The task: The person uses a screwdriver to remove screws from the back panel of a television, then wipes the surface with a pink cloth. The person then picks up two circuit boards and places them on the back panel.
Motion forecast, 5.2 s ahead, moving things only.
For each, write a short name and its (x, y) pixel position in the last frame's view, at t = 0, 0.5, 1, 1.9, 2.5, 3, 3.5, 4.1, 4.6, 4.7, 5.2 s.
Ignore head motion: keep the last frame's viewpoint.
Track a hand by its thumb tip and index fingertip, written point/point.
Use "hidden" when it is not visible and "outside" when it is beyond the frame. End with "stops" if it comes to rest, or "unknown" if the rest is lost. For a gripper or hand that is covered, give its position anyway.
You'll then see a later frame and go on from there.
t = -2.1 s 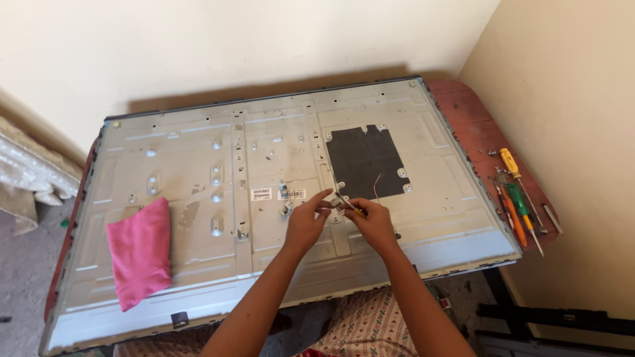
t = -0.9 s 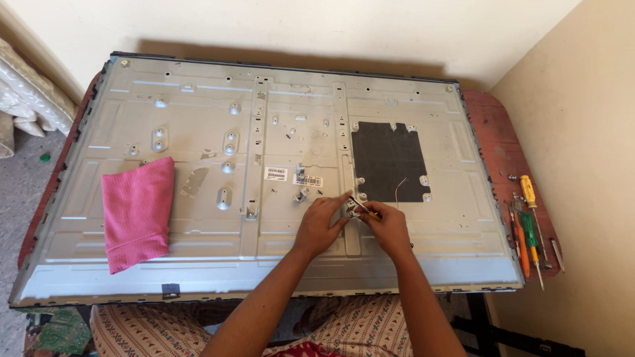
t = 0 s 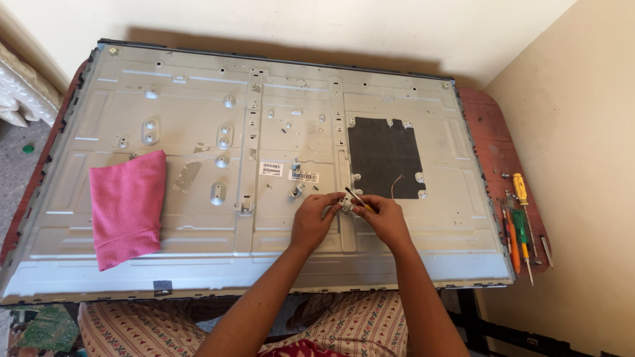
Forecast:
slim yellow-grip screwdriver: (364, 204) (378, 220) (393, 229) (409, 285) (406, 312) (407, 327) (411, 332) (416, 337) (411, 341) (402, 338) (396, 342)
small metal bracket: (346, 203) (360, 216) (376, 228) (379, 299) (377, 313) (380, 324) (383, 325) (395, 336) (393, 343) (387, 344) (382, 350)
left hand: (341, 205)/(343, 192) (355, 230)/(358, 202) (373, 245)/(376, 214) (381, 310)/(380, 287) (380, 321)/(382, 299) (381, 331)/(385, 310) (382, 331)/(387, 311) (393, 341)/(398, 322) (392, 347)/(395, 328) (385, 349)/(390, 330) (380, 354)/(384, 337)
right hand: (354, 208)/(354, 201) (366, 223)/(368, 217) (382, 233)/(383, 226) (408, 293)/(405, 286) (415, 306)/(408, 301) (411, 322)/(405, 316) unknown

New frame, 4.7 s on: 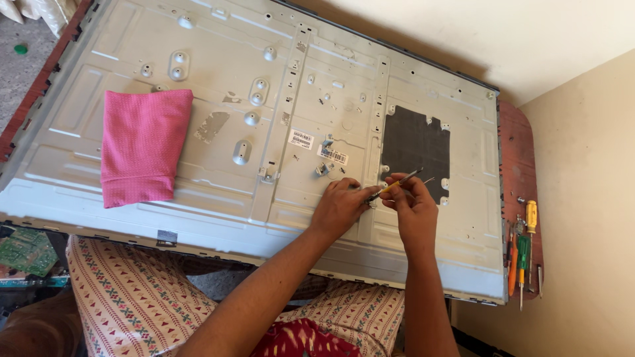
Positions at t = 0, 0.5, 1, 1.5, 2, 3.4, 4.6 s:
slim yellow-grip screwdriver: (394, 184) (387, 186) (398, 199) (405, 204) (411, 208) (307, 177) (237, 62)
small metal bracket: (372, 201) (366, 204) (376, 214) (383, 216) (387, 217) hidden (324, 173)
small metal bracket: (323, 170) (323, 170) (323, 170) (323, 170) (323, 170) (291, 176) (239, 93)
left hand: (368, 208)/(379, 187) (362, 210)/(372, 190) (373, 221)/(383, 200) (381, 223)/(391, 204) (388, 226)/(397, 206) (173, 182)/(175, 160) (204, 29)/(211, 13)
right hand: (395, 185)/(394, 176) (389, 188)/(389, 176) (399, 200)/(403, 185) (406, 203)/(406, 191) (413, 201)/(418, 197) (294, 177)/(304, 167) (214, 57)/(223, 56)

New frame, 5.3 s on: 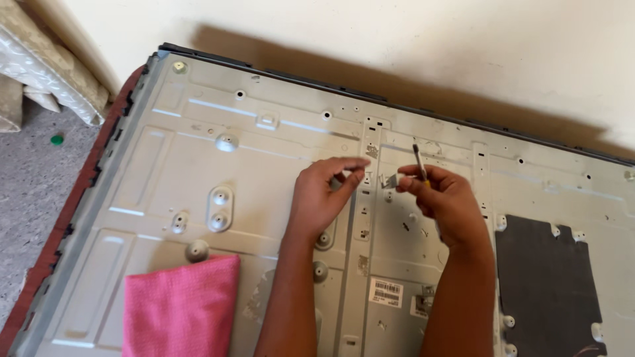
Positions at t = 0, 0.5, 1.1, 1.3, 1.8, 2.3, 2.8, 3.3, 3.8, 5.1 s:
slim yellow-grip screwdriver: (424, 178) (386, 180) (390, 188) (398, 183) (395, 182) (405, 163) (406, 158) (413, 158) (415, 158) (413, 148)
small metal bracket: (391, 181) (356, 182) (361, 197) (364, 195) (361, 195) (370, 167) (376, 157) (380, 154) (385, 154) (380, 162)
left hand: (362, 174)/(364, 160) (350, 166)/(356, 155) (359, 184)/(370, 163) (364, 181)/(372, 158) (357, 183)/(368, 145) (370, 172)/(364, 132) (363, 154)/(366, 139) (369, 156)/(377, 131) (370, 163)/(379, 134) (369, 160)/(374, 145)
right hand: (404, 178)/(400, 170) (362, 191)/(366, 181) (374, 200)/(373, 191) (381, 191)/(379, 186) (372, 188)/(374, 181) (386, 162)/(386, 161) (387, 155)/(389, 145) (391, 154)/(395, 147) (395, 152)/(397, 149) (404, 150)/(404, 144)

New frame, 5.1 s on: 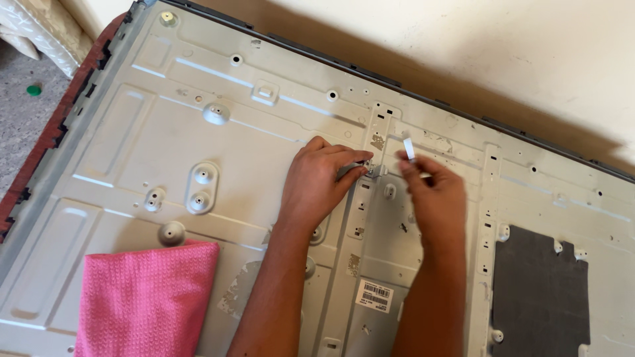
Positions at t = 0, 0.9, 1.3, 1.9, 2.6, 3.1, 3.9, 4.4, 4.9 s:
slim yellow-grip screwdriver: (412, 161) (424, 153) (423, 154) (424, 155) (427, 158) (425, 160) (423, 160) (426, 161) (426, 151)
small metal bracket: (374, 170) (379, 170) stops
left hand: (362, 170)/(369, 154) (371, 172)/(376, 156) stops
right hand: (402, 162)/(402, 155) (430, 140)/(422, 139) (431, 141)/(423, 140) (430, 142)/(426, 140) (431, 145)/(426, 150) (430, 148)/(426, 149) (416, 153)/(425, 146) (417, 158)/(426, 144) (416, 156)/(428, 127)

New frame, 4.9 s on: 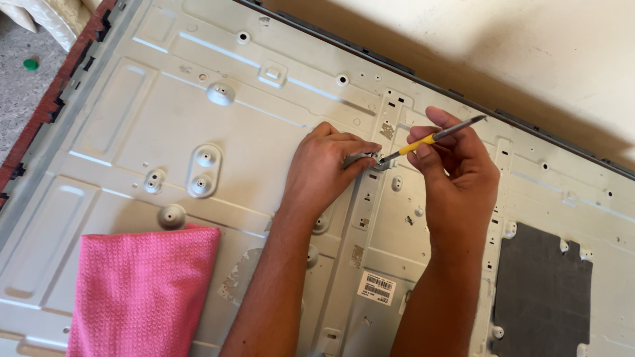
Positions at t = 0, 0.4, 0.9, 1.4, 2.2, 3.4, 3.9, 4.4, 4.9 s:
slim yellow-grip screwdriver: (427, 141) (429, 143) (432, 142) (426, 139) (421, 146) (432, 133) (425, 130) (422, 125) (422, 117)
small metal bracket: (380, 163) (382, 161) (385, 161) (384, 162) (382, 163) (387, 155) (387, 152) (390, 147) (394, 140)
left hand: (372, 164)/(378, 147) (373, 163)/(379, 146) (374, 163)/(381, 146) (375, 164)/(382, 147) (374, 164)/(380, 147) (377, 156)/(383, 140) (378, 155)/(384, 138) (379, 150)/(386, 134) (381, 144)/(385, 130)
right hand: (417, 145)/(430, 115) (411, 142)/(422, 134) (422, 141)/(429, 128) (423, 141)/(427, 128) (416, 140)/(420, 128) (431, 134)/(431, 107) (422, 129)/(423, 123) (416, 124)/(429, 130) (415, 113)/(429, 122)

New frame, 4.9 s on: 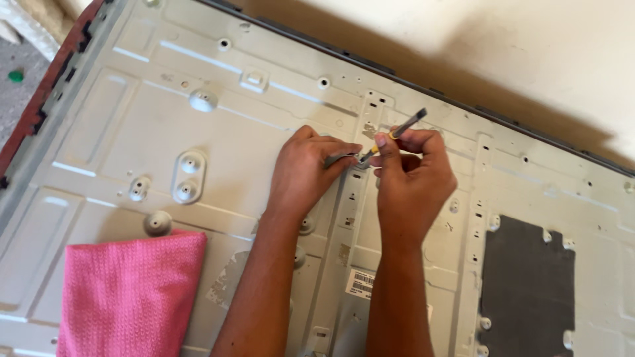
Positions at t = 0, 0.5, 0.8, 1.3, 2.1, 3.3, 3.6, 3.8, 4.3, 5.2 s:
slim yellow-grip screwdriver: (388, 138) (460, 175) outside (392, 343) (501, 209) (508, 237) (513, 235) (510, 238) (520, 234) (564, 237)
small metal bracket: (361, 162) (352, 196) (368, 177) stops
small metal bracket: hidden (377, 322) (377, 322) (360, 306) (430, 194) (453, 227) (458, 226) (448, 230) (455, 205) (485, 230)
left hand: (353, 161)/(357, 147) (344, 185)/(346, 167) (313, 191)/(314, 170) outside (461, 240)/(474, 194) (482, 239)/(498, 217) (486, 237)/(504, 218) (479, 235)/(503, 220) (475, 216)/(487, 199) (515, 245)/(523, 230)
right hand: (381, 134)/(395, 142) (476, 171)/(484, 174) outside (377, 351)/(383, 327) (482, 208)/(475, 198) (501, 244)/(484, 225) (510, 239)/(489, 222) (496, 242)/(486, 225) (512, 237)/(500, 213) (588, 232)/(575, 207)

